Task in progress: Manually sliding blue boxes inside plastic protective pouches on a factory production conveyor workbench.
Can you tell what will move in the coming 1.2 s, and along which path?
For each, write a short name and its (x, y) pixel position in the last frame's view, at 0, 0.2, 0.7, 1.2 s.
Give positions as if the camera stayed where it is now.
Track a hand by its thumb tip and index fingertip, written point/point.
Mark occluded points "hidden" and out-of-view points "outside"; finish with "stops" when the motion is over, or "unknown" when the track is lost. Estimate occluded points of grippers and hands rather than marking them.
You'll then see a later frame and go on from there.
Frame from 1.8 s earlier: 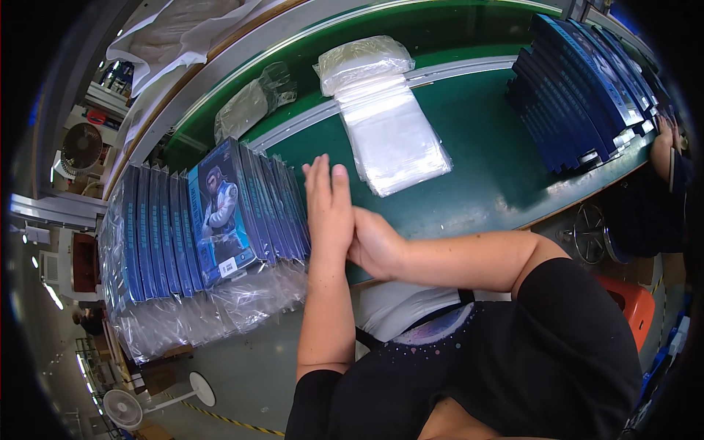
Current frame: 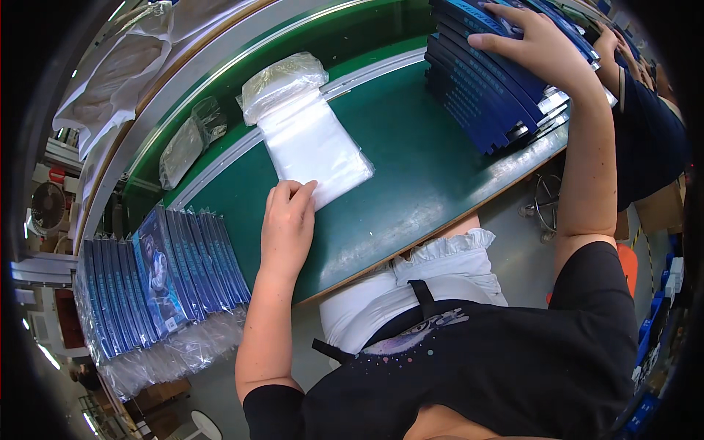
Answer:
blue printed battery box: (504, 44) (491, 42) (436, 126) (348, 221)
left hand: (307, 201)/(313, 186) (306, 201)/(310, 186) (308, 189)/(309, 181) (293, 184)/(294, 176)
right hand: (481, 38)/(494, 5) (486, 46)/(497, 11) (442, 89)/(377, 128) (355, 195)/(328, 185)

